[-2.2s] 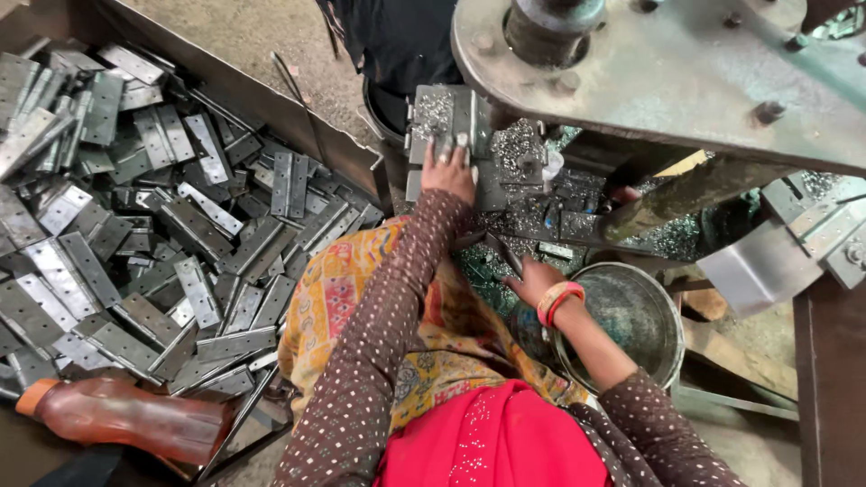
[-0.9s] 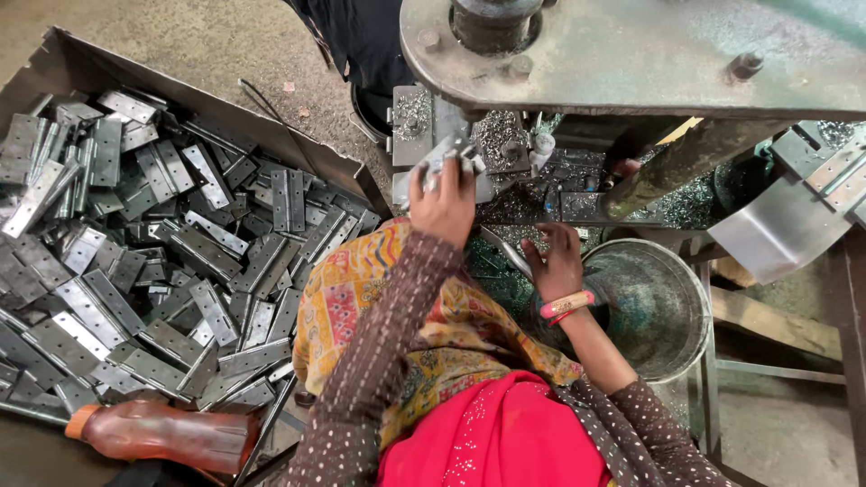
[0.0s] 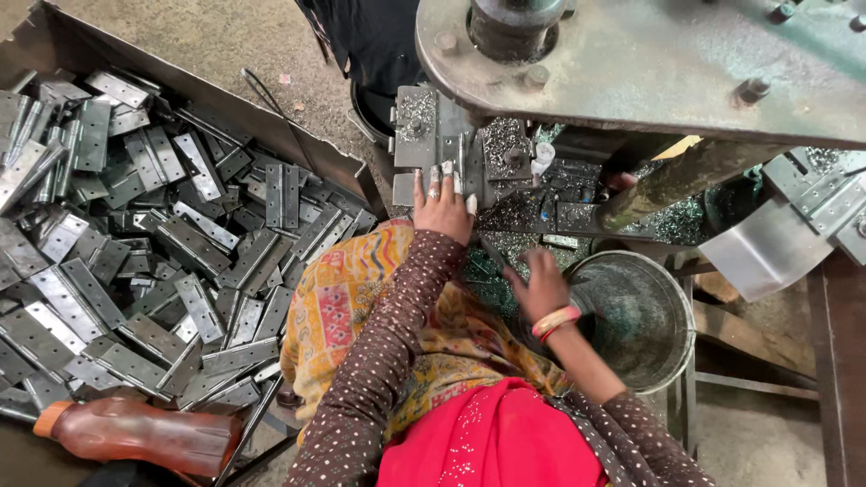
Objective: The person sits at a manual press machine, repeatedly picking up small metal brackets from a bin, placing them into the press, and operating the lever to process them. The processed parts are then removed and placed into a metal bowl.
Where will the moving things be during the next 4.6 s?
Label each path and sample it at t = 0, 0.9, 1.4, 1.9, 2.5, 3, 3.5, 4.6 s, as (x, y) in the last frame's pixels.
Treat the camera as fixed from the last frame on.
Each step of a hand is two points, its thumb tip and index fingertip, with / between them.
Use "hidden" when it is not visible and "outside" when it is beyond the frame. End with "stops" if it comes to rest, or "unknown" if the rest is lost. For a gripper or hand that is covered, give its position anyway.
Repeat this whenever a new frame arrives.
steel hinge bracket: (463, 162) (463, 140) (462, 135) (461, 116) (455, 110) stops
steel hinge bracket: hidden hidden hidden hidden hidden (274, 178) (310, 180) (459, 159)
metal press lever handle: (498, 258) (505, 267) (502, 270) (507, 263) (514, 250) (516, 252) (507, 257) (501, 270)
left hand: (468, 206)/(454, 194) (464, 193)/(458, 189) (473, 181)/(462, 182) (466, 167)/(457, 170) (313, 174)/(295, 163) (302, 198)/(283, 189) (309, 205)/(290, 192) (465, 210)/(452, 193)
right hand: (506, 274)/(526, 263) (507, 293)/(523, 279) (506, 292)/(519, 280) (507, 285)/(523, 276) (515, 270)/(532, 257) (516, 271)/(533, 256) (501, 273)/(517, 255) (503, 296)/(516, 288)

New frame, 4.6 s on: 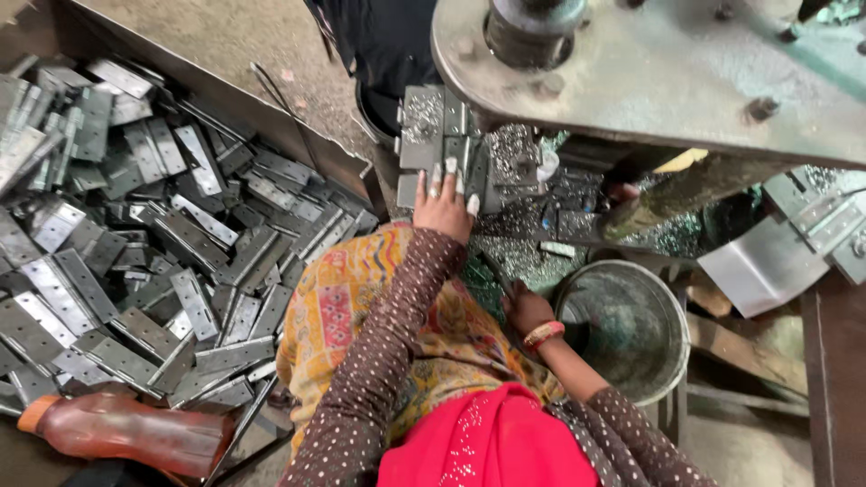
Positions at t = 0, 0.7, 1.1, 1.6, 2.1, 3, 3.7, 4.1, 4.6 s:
steel hinge bracket: (464, 164) (466, 147) (467, 136) (466, 125) (465, 125) (454, 172) (462, 167) (465, 163) (466, 149)
left hand: (469, 215)/(455, 198) (464, 207)/(455, 203) (473, 193)/(463, 189) (469, 176)/(462, 177) (461, 179)/(459, 180) (463, 198)/(461, 193) (464, 220)/(453, 215) (462, 211)/(456, 210) (468, 206)/(457, 200)
right hand: (501, 302)/(514, 294) (504, 301)/(519, 286) (504, 299)/(518, 285) (508, 293)/(527, 283) (507, 285)/(528, 279) (518, 257)/(535, 241) (498, 298)/(515, 288) (504, 296)/(523, 277) (504, 299)/(518, 281)

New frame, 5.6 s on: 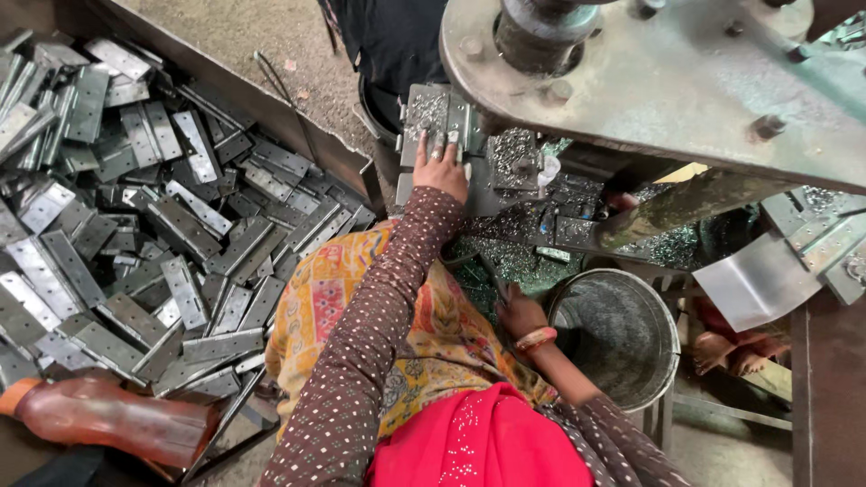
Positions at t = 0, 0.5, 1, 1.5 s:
steel hinge bracket: (465, 130) (464, 112) stops
steel hinge bracket: hidden hidden (254, 225) (277, 190)
metal press lever handle: (494, 281) (496, 256) (500, 257) (501, 263)
left hand: (460, 175)/(455, 175) (323, 176)/(319, 168) (245, 234)/(239, 220) (298, 216)/(263, 190)
right hand: (496, 299)/(510, 290) (497, 281)/(514, 272) stops

